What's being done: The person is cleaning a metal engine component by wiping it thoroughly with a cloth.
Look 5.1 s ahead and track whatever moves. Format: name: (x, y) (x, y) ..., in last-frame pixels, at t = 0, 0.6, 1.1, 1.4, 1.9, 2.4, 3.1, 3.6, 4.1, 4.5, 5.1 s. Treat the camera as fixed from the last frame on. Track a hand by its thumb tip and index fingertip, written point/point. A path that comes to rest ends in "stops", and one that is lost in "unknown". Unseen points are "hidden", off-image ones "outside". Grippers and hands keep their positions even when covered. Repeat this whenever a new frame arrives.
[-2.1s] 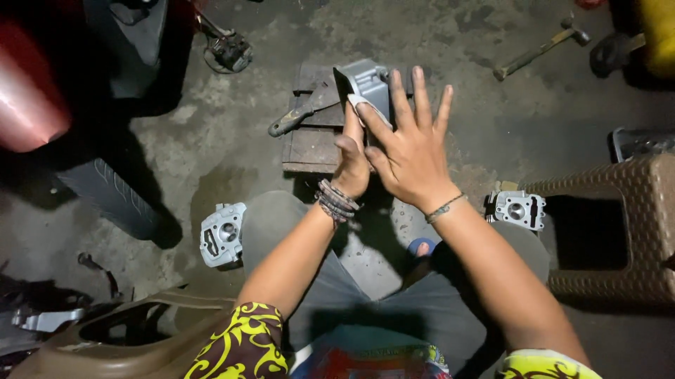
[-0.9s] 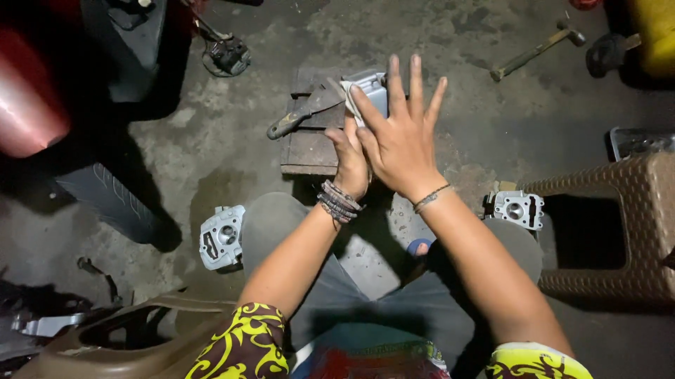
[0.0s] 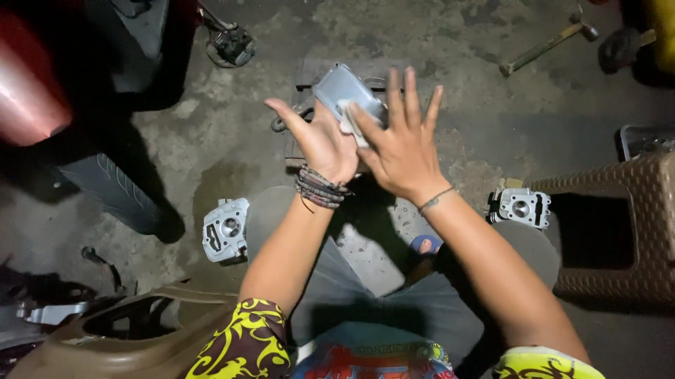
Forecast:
silver metal engine cover: (350, 98) (348, 102) (346, 98) (350, 99) (347, 94) (339, 98) (381, 100) (384, 114) (377, 115) (364, 104) (383, 98)
dirty white cloth: (351, 122) (353, 132) (358, 137) (359, 130) (354, 130) (366, 156) (385, 109) (386, 102) (385, 91) (360, 115) (360, 101)
left hand: (268, 107)/(335, 67) (262, 102)/(326, 73) (268, 106)/(315, 72) (291, 115)/(324, 74) (270, 109)/(313, 68) (270, 124)/(307, 79) (349, 157)/(380, 101) (327, 141)/(375, 97) (320, 124)/(373, 101) (309, 112)/(362, 76) (323, 117)/(352, 87)
right hand: (353, 149)/(350, 102) (353, 164)/(340, 118) (353, 155)/(344, 117) (355, 159)/(356, 110) (343, 169)/(354, 114) (360, 161)/(375, 102) (381, 141)/(373, 84) (387, 109)/(376, 88) (374, 127)/(385, 68) (353, 140)/(359, 92) (366, 117)/(362, 76)

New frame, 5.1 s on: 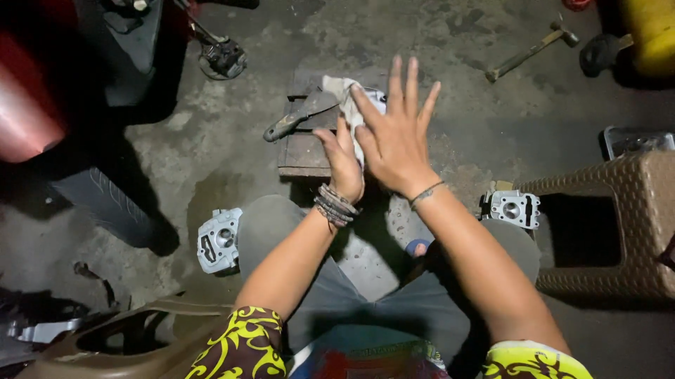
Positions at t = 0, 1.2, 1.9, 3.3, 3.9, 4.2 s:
silver metal engine cover: (372, 105) (349, 121) (332, 114) (346, 118) (358, 103) (371, 115)
dirty white cloth: (350, 108) (350, 111) (353, 117) (348, 118) (354, 117) (367, 118)
left hand: (315, 124)/(342, 95) (309, 131)/(346, 105) (282, 124)/(309, 90) (296, 126)/(328, 106) (287, 118)/(350, 82) (321, 128)/(379, 97)
right hand: (356, 124)/(351, 84) (354, 127)/(363, 74) (352, 140)/(357, 87) (341, 144)/(341, 97) (346, 143)/(348, 95) (359, 122)/(353, 81)

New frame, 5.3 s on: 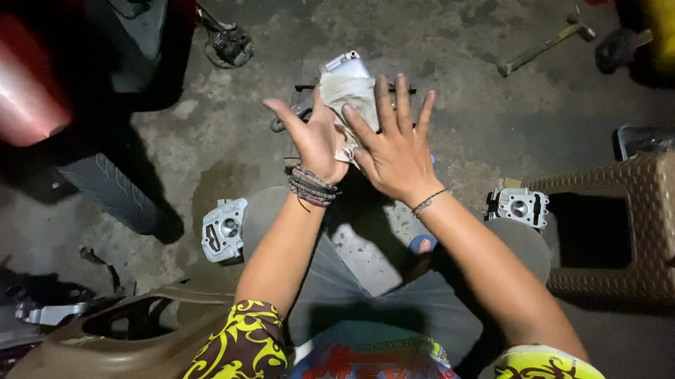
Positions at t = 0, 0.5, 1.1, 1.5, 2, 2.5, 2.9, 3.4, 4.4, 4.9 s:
silver metal engine cover: (347, 86) (359, 94) (357, 88) (328, 90) (337, 102) (367, 101) (347, 93) (344, 103) (343, 103) (356, 91)
dirty white cloth: (350, 109) (370, 105) (370, 92) (355, 125) (423, 113) (351, 94) (356, 118) (371, 72) (342, 107) (368, 118)
left hand: (264, 105)/(328, 62) (287, 120)/(355, 75) (289, 115)/(350, 66) (239, 104)/(305, 64) (246, 93)/(315, 68) (303, 82)/(358, 78) (263, 89)/(330, 65) (273, 101)/(337, 67) (280, 92)/(325, 74) (274, 100)/(338, 79)
right hand: (347, 147)/(340, 104) (367, 117)/(376, 68) (367, 124)/(382, 70) (370, 124)/(365, 106) (455, 93)/(456, 76) (351, 150)/(348, 107) (343, 191)/(344, 135) (365, 126)/(375, 79) (347, 175)/(344, 115) (348, 202)/(343, 136)

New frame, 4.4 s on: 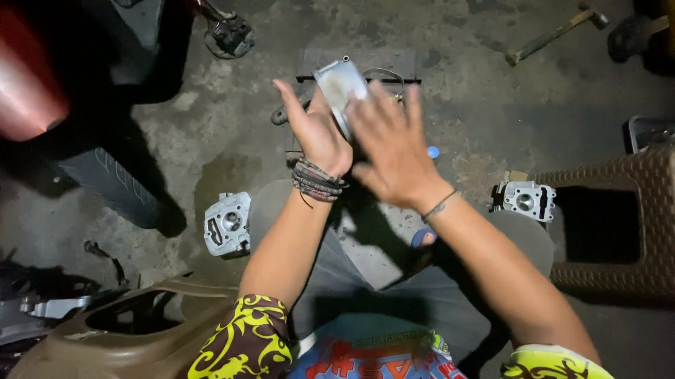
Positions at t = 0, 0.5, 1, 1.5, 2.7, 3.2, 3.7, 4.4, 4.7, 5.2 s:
silver metal engine cover: (346, 95) (359, 83) (352, 99) (364, 100) (373, 87) (369, 95) (358, 100) (359, 94) (348, 89) (344, 85)
dirty white cloth: (345, 100) (372, 112) (404, 140) (375, 129) (366, 141) (374, 104) (369, 105) (372, 106) (365, 115) (359, 118)
left hand: (280, 84)/(327, 65) (274, 93)/(340, 70) (283, 87)/(346, 54) (304, 91)/(358, 63) (302, 84)/(360, 49) (315, 101)/(365, 77) (289, 99)/(362, 62) (297, 73)/(348, 52) (273, 73)/(332, 52) (259, 89)/(327, 56)
right hand: (349, 170)/(346, 108) (351, 199)/(346, 130) (424, 106)/(424, 91) (386, 133)/(378, 111) (352, 162)/(357, 99) (359, 126)/(372, 59) (357, 141)/(369, 75) (356, 128)/(372, 72) (352, 157)/(364, 95) (349, 165)/(349, 94)

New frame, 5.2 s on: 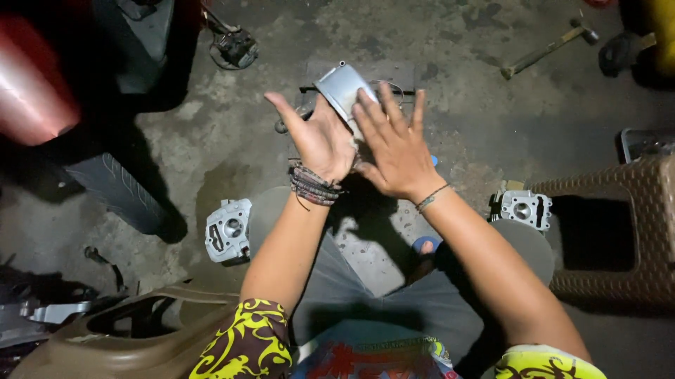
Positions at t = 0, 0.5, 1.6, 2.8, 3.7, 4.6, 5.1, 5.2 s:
silver metal engine cover: (347, 96) (346, 92) (376, 108) (380, 106) (364, 96) (342, 90) (371, 101) (365, 97)
dirty white cloth: (361, 126) (352, 142) (389, 113) (385, 114) (366, 129) (353, 137) (366, 145) (363, 143)
left hand: (267, 98)/(331, 68) (272, 97)/(334, 64) (329, 111)/(386, 82) (322, 97)/(382, 74) (279, 91)/(352, 66) (258, 97)/(326, 62) (296, 98)/(367, 74) (297, 96)/(355, 71)
right hand: (351, 171)/(352, 104) (353, 189)/(345, 121) (378, 133)/(392, 73) (376, 139)/(387, 78) (345, 187)/(350, 125) (345, 185)/(343, 121) (350, 172)/(356, 110) (351, 182)/(353, 119)

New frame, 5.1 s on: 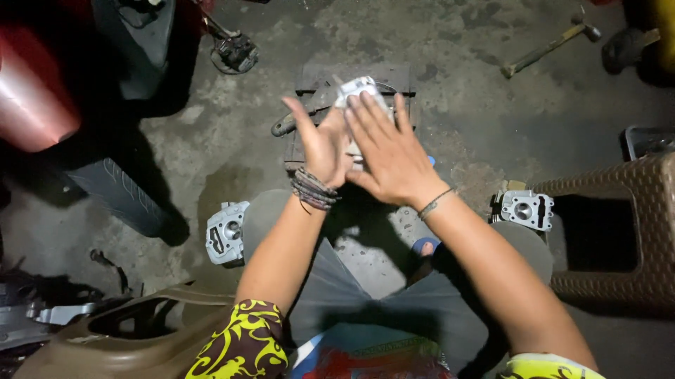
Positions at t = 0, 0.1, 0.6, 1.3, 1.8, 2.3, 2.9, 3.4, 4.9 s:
silver metal engine cover: (360, 103) (353, 100) (377, 109) (328, 89) (335, 96) (363, 103) (350, 89) (278, 106) (281, 114)
dirty white cloth: (355, 147) (352, 145) (363, 131) (346, 146) (356, 115) (380, 128) (375, 115) (367, 121) (362, 124)
left hand: (283, 102)/(356, 77) (284, 100)/(344, 74) (302, 103)/(368, 88) (234, 100)/(310, 68) (247, 106)/(324, 72) (300, 105)/(362, 82) (275, 98)/(348, 79) (220, 93)/(260, 85) (219, 102)/(267, 93)
right hand: (340, 174)/(344, 113) (340, 184)/(342, 121) (342, 164)/(352, 99) (336, 180)/(341, 115) (344, 164)/(355, 96) (337, 178)/(348, 108) (355, 158)/(354, 116) (389, 103)/(371, 88) (386, 102)/(385, 99)

